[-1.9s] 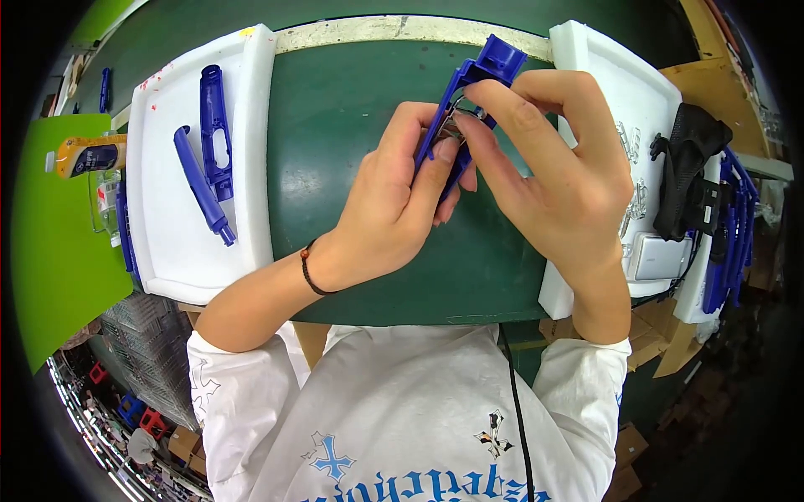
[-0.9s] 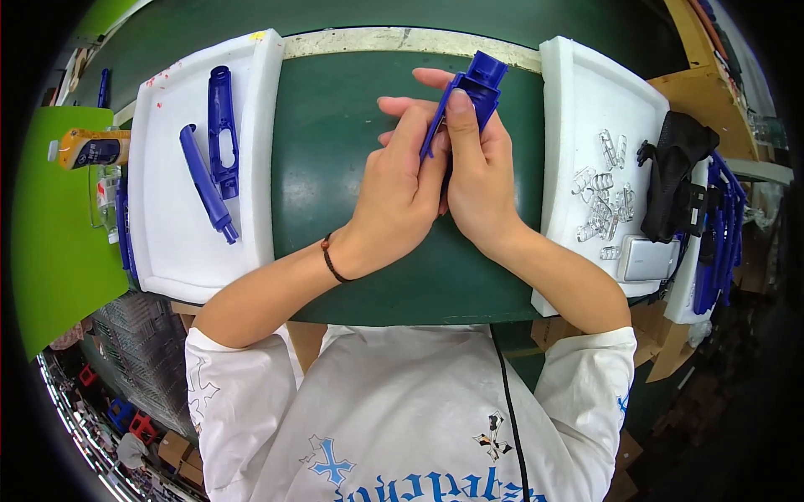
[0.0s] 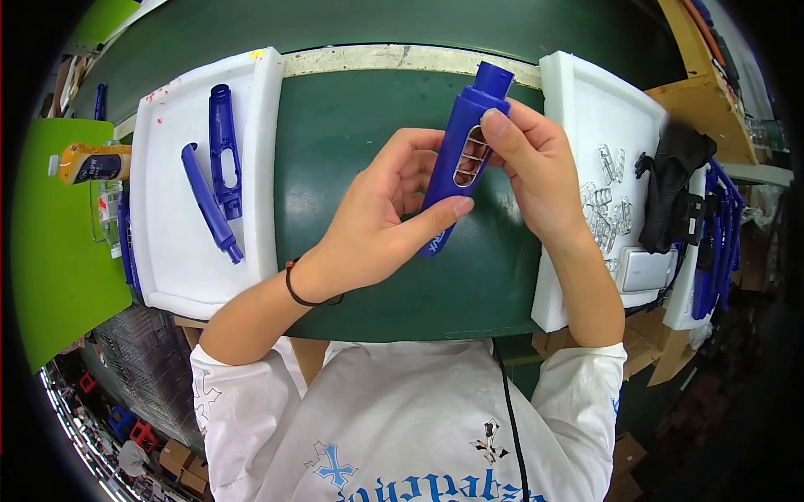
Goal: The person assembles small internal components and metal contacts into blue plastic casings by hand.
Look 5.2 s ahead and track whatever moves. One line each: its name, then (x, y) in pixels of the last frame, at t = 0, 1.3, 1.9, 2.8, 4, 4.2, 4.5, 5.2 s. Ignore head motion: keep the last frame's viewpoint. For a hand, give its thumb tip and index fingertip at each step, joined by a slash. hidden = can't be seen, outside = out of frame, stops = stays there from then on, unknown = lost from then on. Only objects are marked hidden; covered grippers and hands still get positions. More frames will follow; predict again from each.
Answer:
blue plastic casing: (465, 157) (476, 173) (446, 42) outside stops
blue plastic casing: (225, 151) (225, 151) (225, 151) (211, 155) (421, 126) (443, 148) (447, 151) (447, 163)
silver oval insert: (471, 156) (465, 147) (432, 12) hidden hidden hidden hidden hidden
silver oval insert: hidden hidden (606, 189) (452, 143) (458, 139) (478, 135) (452, 153) (452, 148)
left hand: (467, 204)/(456, 145) (470, 202)/(457, 151) (440, 48)/(419, 29) (235, 112)/(222, 78) (415, 169)/(420, 141) (442, 195)/(439, 175) (445, 185)/(442, 184) (440, 164)/(447, 172)
right hand: (486, 114)/(461, 118) (609, 151)/(604, 142) (612, 192)/(605, 181) (476, 139)/(478, 122) (468, 162)/(434, 118) (487, 129)/(477, 90) (477, 141)/(477, 133) (466, 152)/(471, 133)

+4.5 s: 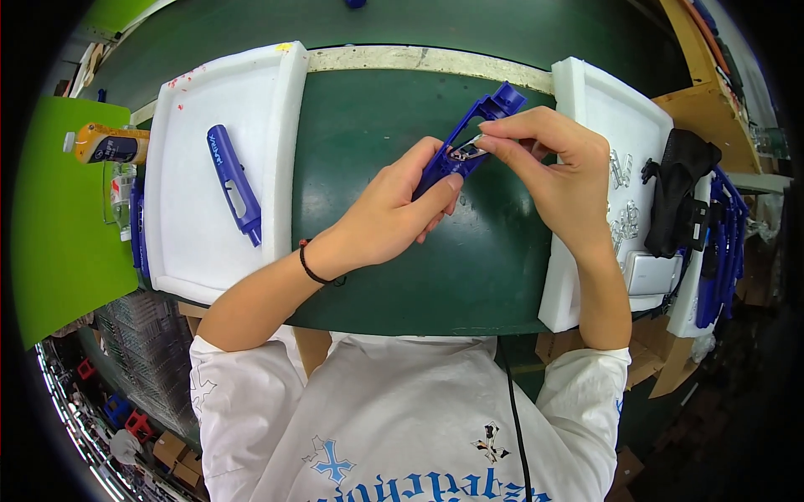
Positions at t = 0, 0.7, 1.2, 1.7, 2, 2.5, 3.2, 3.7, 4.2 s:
blue plastic casing: (462, 147) (470, 158) (470, 152) (471, 148) (468, 145) (498, 149) (445, 168) (456, 181) (466, 161)
silver oval insert: (467, 149) (466, 143) (460, 149) (460, 142) (457, 145) (460, 153) (464, 166) (466, 176) (466, 182)
left hand: (459, 180)/(456, 180) (455, 160)/(460, 169) (454, 159)/(463, 152) (454, 154)/(466, 146) (455, 154)/(466, 136) (460, 162)/(464, 146) (419, 134)/(465, 208) (458, 184)/(487, 214) (450, 158)/(481, 222)
right hand: (491, 139)/(491, 131) (480, 149)/(486, 130) (466, 128)/(445, 135) (473, 124)/(450, 133) (465, 123)/(439, 135) (479, 122)/(448, 121) (486, 133)/(440, 132) (487, 158)/(458, 134) (490, 181)/(485, 130)

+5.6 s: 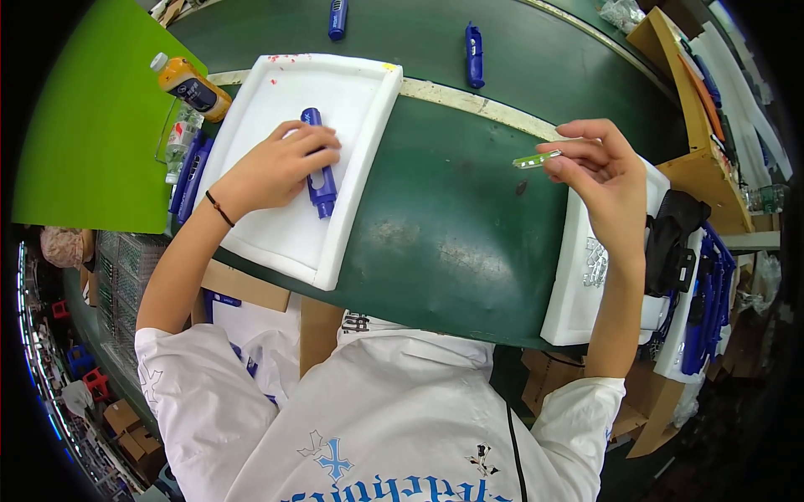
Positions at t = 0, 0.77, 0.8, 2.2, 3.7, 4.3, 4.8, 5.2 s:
blue plastic casing: (318, 163) (478, 178) (477, 178) (499, 172) (506, 164) (479, 44) (385, 46) (385, 46)
silver oval insert: (535, 159) (504, 163) (500, 165) (491, 165) (513, 148) hidden hidden hidden
left hand: (293, 167)/(328, 154) (478, 188)/(491, 150) (478, 191)/(490, 149) (492, 180)/(504, 177) (506, 199)/(505, 155) (479, 72)/(479, 42) (219, 339)/(220, 337) (226, 279)/(212, 302)
right hand: (552, 157)/(556, 144) (524, 159)/(525, 155) (522, 160)/(523, 156) (514, 150)/(477, 146) (553, 138)/(545, 120) (528, 151)/(526, 134) (524, 145)/(518, 130) (546, 157)/(541, 140)

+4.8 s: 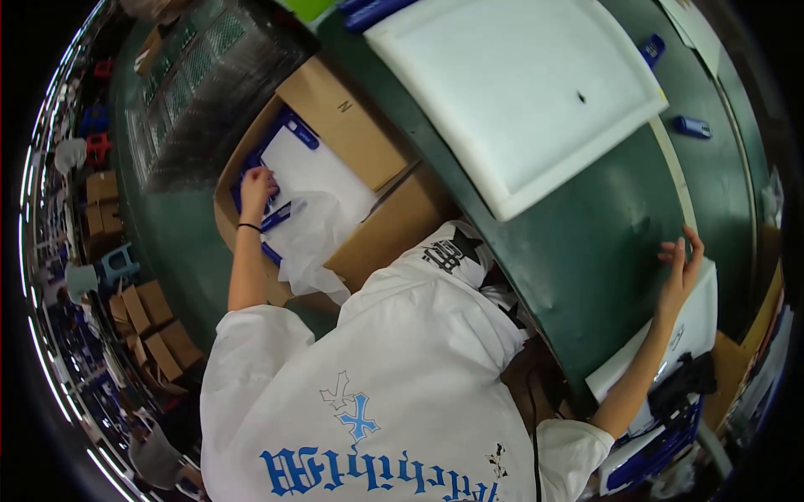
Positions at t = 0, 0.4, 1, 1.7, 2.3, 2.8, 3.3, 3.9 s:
bunch of blue plastic casings: hidden hidden hidden hidden hidden (252, 193) outside (594, 90)
left hand: (265, 168)/(266, 166) (308, 114)/(276, 126) (326, 87)/(311, 97) (335, 88)/(338, 87) (325, 104)/(339, 102) (231, 195)/(244, 187) (314, 38)/(363, 5) (550, 56)/(545, 46)
right hand: (682, 242)/(683, 226) (688, 266)/(691, 249) (684, 306)/(687, 288) (674, 333)/(675, 321) (680, 322)/(677, 306) (687, 306)/(682, 286) (687, 301)/(685, 280) (682, 302)/(678, 285)

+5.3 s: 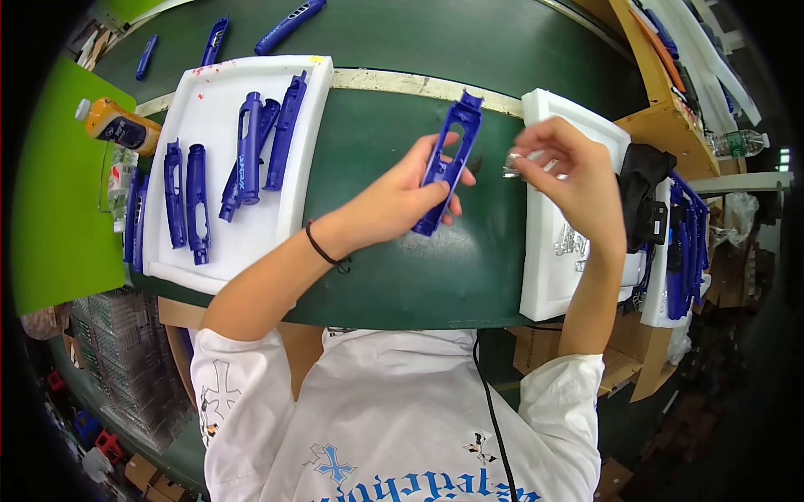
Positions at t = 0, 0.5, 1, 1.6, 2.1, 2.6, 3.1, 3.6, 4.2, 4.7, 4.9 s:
blue plastic casing: (447, 161) (449, 151) (456, 164) (464, 156) (463, 149) (472, 139) (468, 122) (451, 11) (430, 24) stops
blue plastic casing: (250, 148) (250, 148) (250, 148) (250, 148) (250, 148) (250, 148) (250, 148) (256, 104) (218, 94) (424, 154) (434, 150)
silver oval insert: (514, 164) (455, 143) (465, 156) (466, 148) (470, 139) (473, 131) (468, 116) outside (433, 11) stops
silver oval insert: hidden hidden hidden hidden hidden hidden hidden hidden hidden (560, 128) (490, 145)
left hand: (451, 184)/(460, 138) (448, 180)/(461, 159) (450, 193)/(462, 176) (449, 170)/(456, 181) (447, 163)/(457, 155) (463, 198)/(451, 134) (463, 183)/(450, 127) (277, 124)/(258, 102) (225, 111)/(205, 81) (416, 118)/(441, 118) (436, 143)/(452, 118)
right hand: (523, 159)/(527, 143) (475, 150)/(475, 138) (475, 161)/(477, 146) (470, 135)/(506, 99) (466, 125)/(424, 125) (487, 120)/(468, 122) (470, 137)/(466, 119) (463, 6)/outside (565, 116)/(566, 117) (556, 131)/(561, 122) (503, 151)/(495, 131)

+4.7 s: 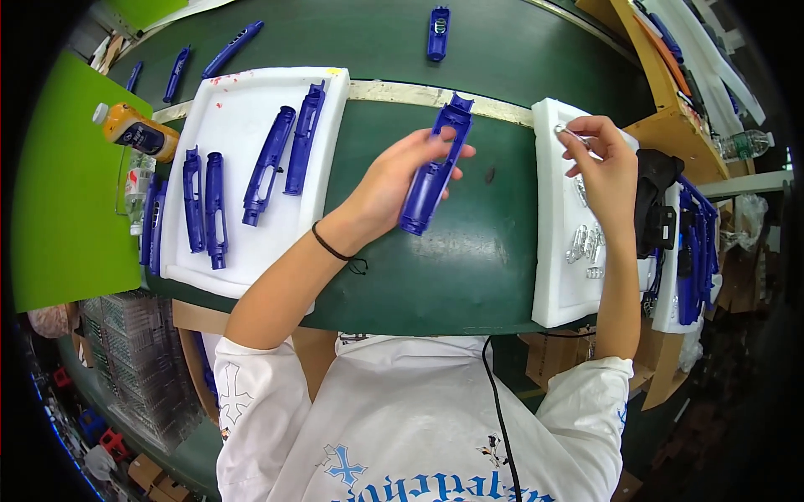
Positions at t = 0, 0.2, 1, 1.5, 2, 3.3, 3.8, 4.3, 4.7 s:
blue plastic casing: (436, 163) (447, 159) (463, 169) (464, 154) (472, 156) (467, 162) (466, 153) (458, 152) (457, 150)
silver oval insert: (567, 134) (499, 154) (464, 167) (457, 153) (470, 150) (463, 151) (465, 139) (464, 144) (459, 147)
left hand: (428, 129)/(452, 128) (448, 152)/(462, 129) (458, 187)/(461, 179) (449, 168)/(446, 177) (458, 172)/(458, 172) (459, 157)/(464, 187) (436, 146)/(472, 160) (439, 148)/(454, 132) (440, 143)/(456, 132)
right hand: (563, 138)/(567, 129) (512, 159)/(503, 140) (483, 166)/(485, 159) (468, 148)/(480, 123) (476, 139)/(434, 139) (504, 130)/(432, 133) (500, 128)/(468, 118) (486, 134)/(462, 135) (481, 144)/(460, 142)

